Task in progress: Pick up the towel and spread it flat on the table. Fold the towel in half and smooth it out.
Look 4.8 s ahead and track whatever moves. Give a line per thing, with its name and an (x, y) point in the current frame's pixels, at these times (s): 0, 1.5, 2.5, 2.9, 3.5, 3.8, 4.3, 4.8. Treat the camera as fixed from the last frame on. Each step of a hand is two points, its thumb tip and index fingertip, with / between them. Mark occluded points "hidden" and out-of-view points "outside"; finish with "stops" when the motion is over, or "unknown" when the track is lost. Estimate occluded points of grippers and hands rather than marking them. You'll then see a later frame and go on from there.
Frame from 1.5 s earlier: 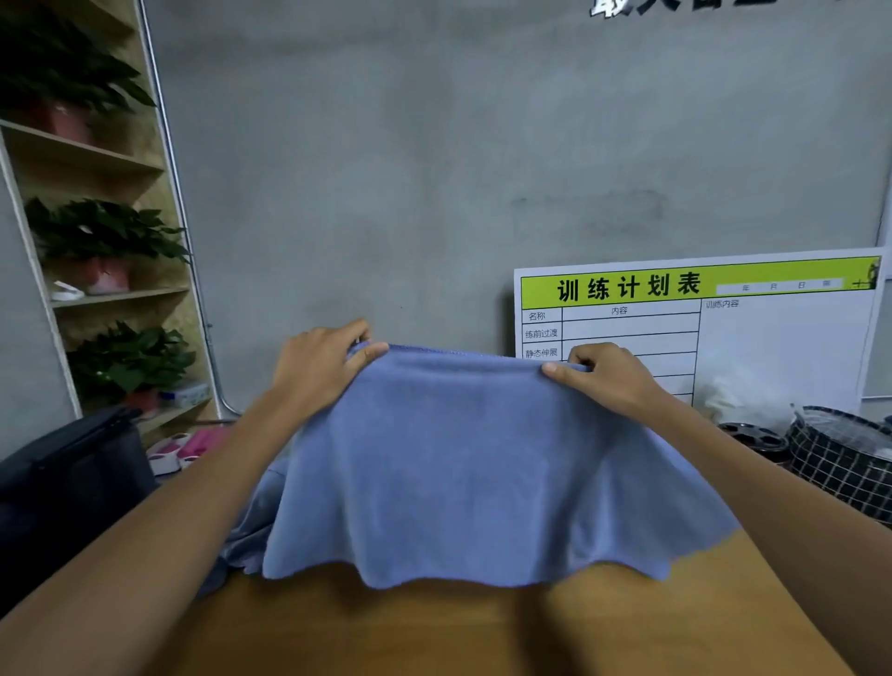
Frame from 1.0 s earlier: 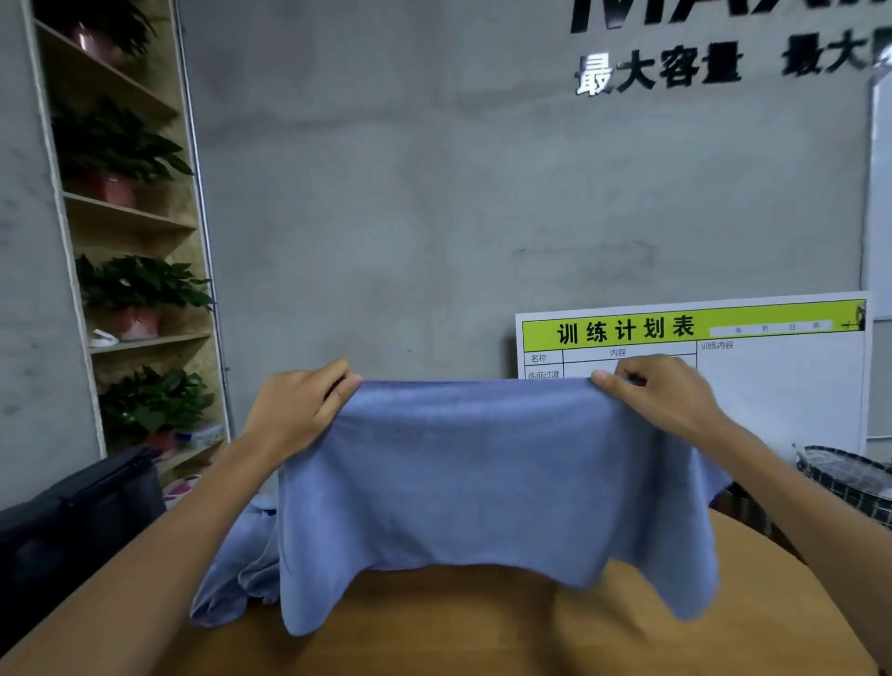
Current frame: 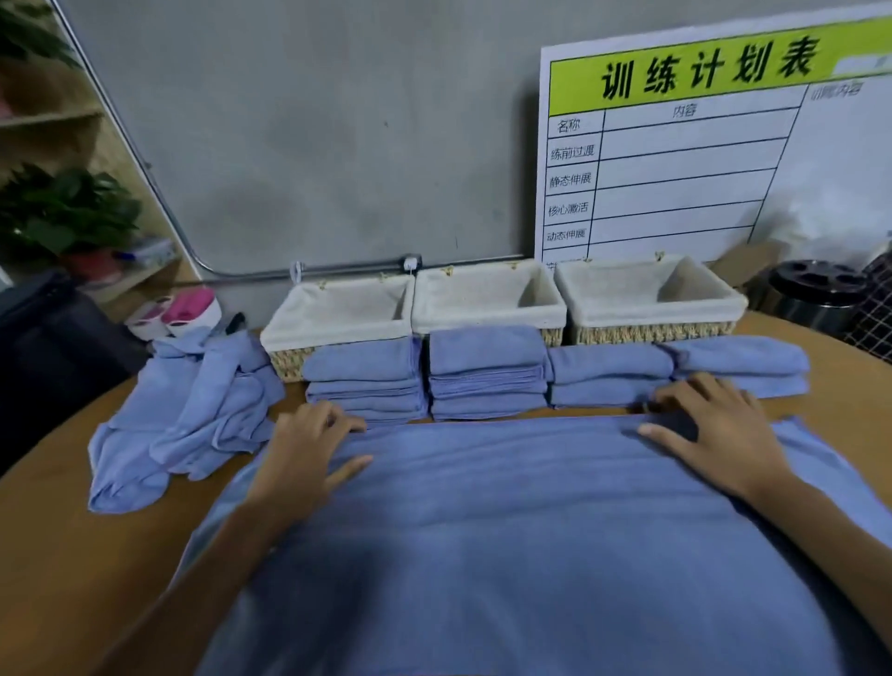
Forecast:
blue towel: (523, 557) (512, 567) (511, 562) (511, 540) (507, 517) (511, 545) (502, 537) (497, 545)
left hand: (368, 449)/(355, 427) (338, 480)/(313, 437) (326, 434)/(326, 444) (322, 425)/(324, 422) (323, 440)/(313, 450) (290, 539)/(284, 535) (300, 548)/(292, 540) (294, 554)/(287, 534)
right hand: (645, 424)/(662, 409) (655, 457)/(653, 415) (654, 400)/(657, 413) (676, 382)/(662, 382) (656, 426)/(673, 434) (721, 530)/(734, 534) (719, 525)/(736, 527) (713, 524)/(735, 531)

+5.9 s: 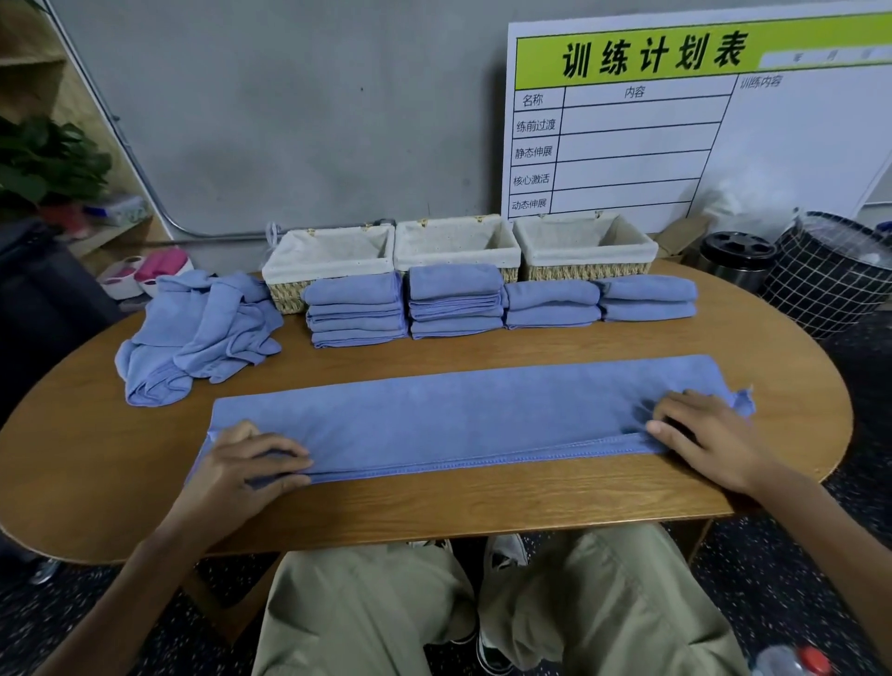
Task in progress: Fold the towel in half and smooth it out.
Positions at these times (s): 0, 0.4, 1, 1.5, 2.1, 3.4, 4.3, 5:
blue towel: (467, 418) (469, 419) (470, 419) (469, 418) (473, 420) (450, 419) (473, 416) (387, 409)
left hand: (307, 474)/(311, 460) (299, 479)/(307, 465) (385, 434)/(366, 388) (304, 453)/(289, 398) (294, 451)/(277, 398) (709, 365)/(701, 368) (692, 313)/(707, 298) (235, 204)/(312, 252)
right hand: (651, 418)/(661, 433) (665, 415)/(685, 434) (552, 404)/(552, 371) (601, 408)/(604, 366) (624, 408)/(631, 364) (725, 399)/(747, 392) (747, 360)/(777, 336) (272, 338)/(282, 289)

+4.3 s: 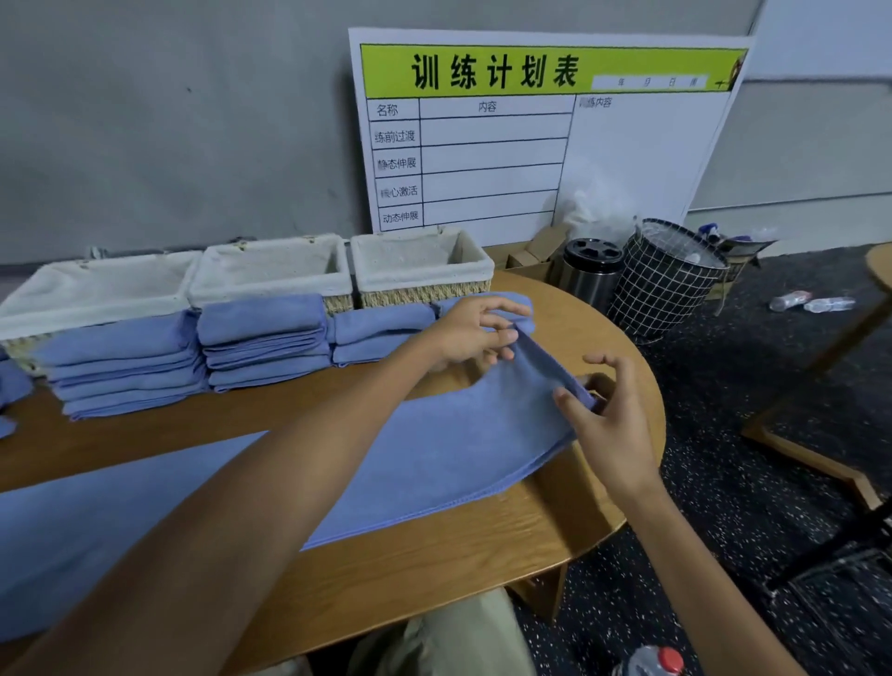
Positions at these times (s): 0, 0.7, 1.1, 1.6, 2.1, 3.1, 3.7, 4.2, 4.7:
blue towel: (265, 495) (76, 534) (62, 536) (119, 526) (102, 538) (260, 473) (256, 461) (151, 461) (176, 485)
left hand: (514, 336)/(528, 319) outside outside (93, 498)/(111, 456) (6, 542)/(16, 471) (357, 382)/(370, 366) (328, 333)/(337, 309) (36, 313)/(132, 335) (177, 427)/(200, 402)
right hand: (557, 389)/(580, 361) outside outside (144, 454)/(134, 456) (157, 474)/(196, 428) (348, 382)/(366, 375) (364, 387)/(379, 362) (91, 485)/(88, 468) (164, 482)/(185, 484)

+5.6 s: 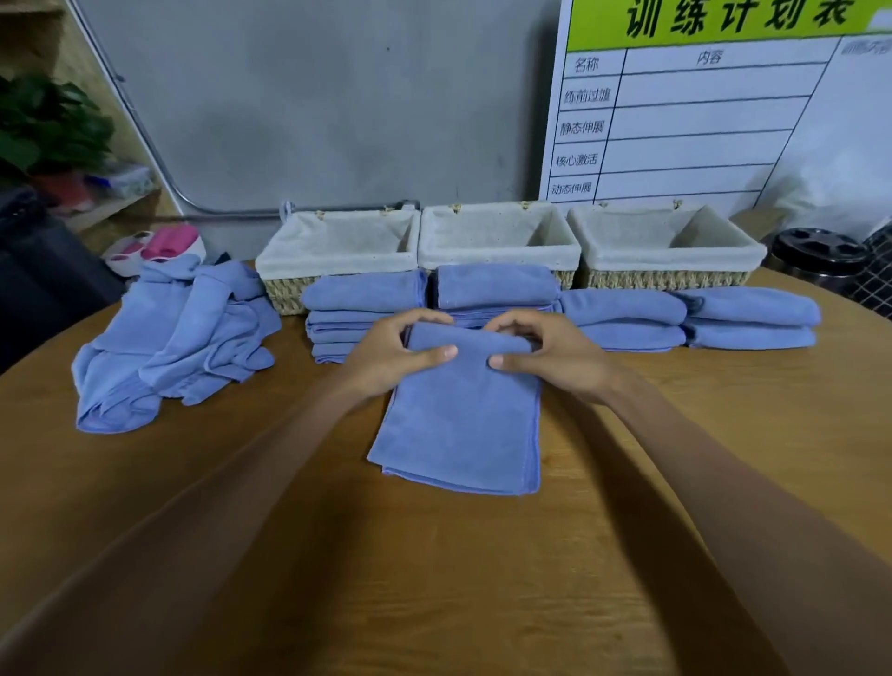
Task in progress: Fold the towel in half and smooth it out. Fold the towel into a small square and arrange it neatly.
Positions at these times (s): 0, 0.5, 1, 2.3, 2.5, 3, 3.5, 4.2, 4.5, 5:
blue towel: (463, 408) (456, 411) (444, 413) (440, 483) (477, 452) (639, 251) (624, 294) (611, 300) (616, 298) (625, 289)
left hand: (457, 348)/(455, 321) (423, 385)/(410, 334) (385, 360)/(386, 333) (439, 480)/(422, 456) (464, 442)/(446, 417) (605, 231)/(573, 214) (592, 279)/(573, 275) (584, 288)/(567, 280) (582, 286)/(572, 287) (452, 275)/(457, 281)
right hand: (490, 360)/(486, 339) (485, 378)/(507, 324) (507, 366)/(513, 320) (465, 465)/(499, 465) (513, 417)/(524, 414) (671, 226)/(712, 229) (643, 278)/(673, 286) (638, 286)/(652, 294) (642, 281)/(654, 289) (529, 281)/(530, 287)

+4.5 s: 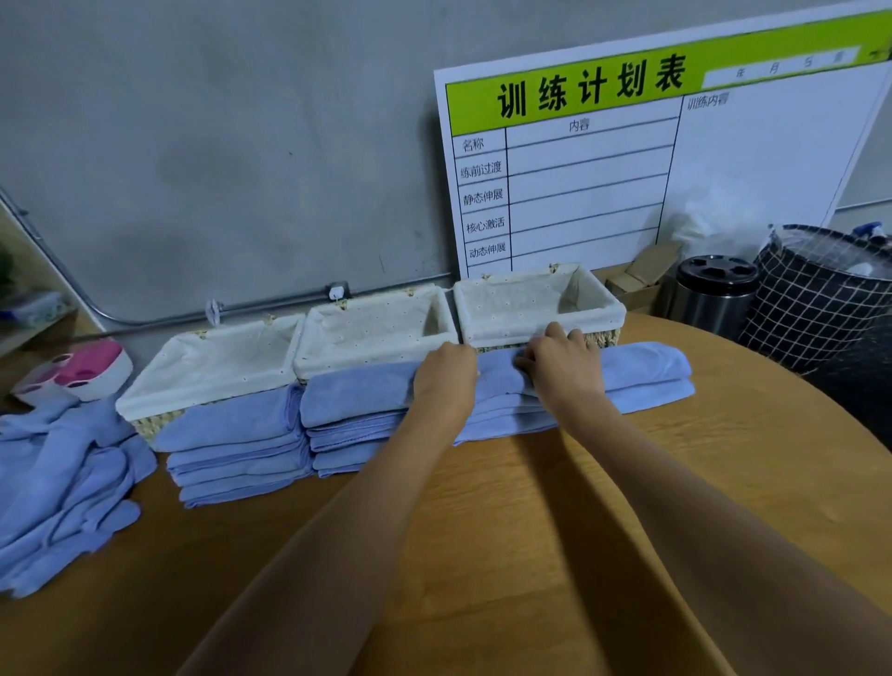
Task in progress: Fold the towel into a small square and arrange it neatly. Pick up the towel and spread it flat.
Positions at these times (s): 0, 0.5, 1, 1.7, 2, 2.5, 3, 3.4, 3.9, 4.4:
blue towel with printed logo: (81, 491) (81, 491) (78, 491) (218, 601) (368, 573) (390, 578) (403, 601) (385, 592) (383, 527) (375, 451)
left hand: (464, 369)/(456, 370) (287, 405)/(295, 409) (20, 512)/outside (121, 628)/(145, 626) (268, 555)/(294, 533) (354, 556)/(317, 574) (335, 589)/(331, 622) (387, 519)/(381, 549) (411, 375)/(393, 406) (139, 324)/(140, 342)
right hand: (521, 354)/(537, 359) (381, 390)/(383, 396) (92, 498)/(104, 494) (196, 615)/(198, 619) (474, 580)/(467, 581) (427, 551)/(439, 544) (451, 558)/(449, 590) (457, 430)/(436, 426) (457, 345)/(447, 354) (412, 269)/(465, 300)

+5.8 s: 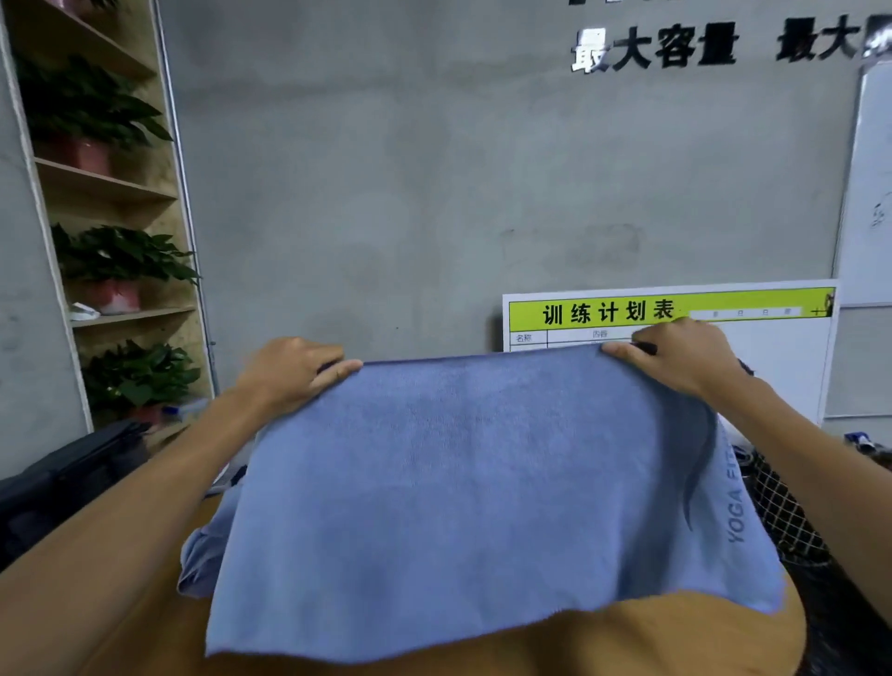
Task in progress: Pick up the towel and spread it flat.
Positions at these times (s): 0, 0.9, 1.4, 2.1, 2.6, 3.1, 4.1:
blue towel with printed logo: (481, 495) (478, 644) (476, 636) (472, 646) (471, 642) (472, 611) (472, 605)
left hand: (354, 362)/(324, 374) (394, 561)/(383, 557) (354, 577)/(345, 561) (367, 548)/(369, 550) (375, 553)/(374, 553) (372, 555)/(368, 553) (366, 585)/(357, 593)
right hand: (606, 343)/(659, 363) (566, 527)/(574, 533) (575, 557)/(573, 536) (552, 538)/(558, 539) (549, 557)/(556, 552) (562, 553)/(581, 548) (577, 576)/(587, 585)

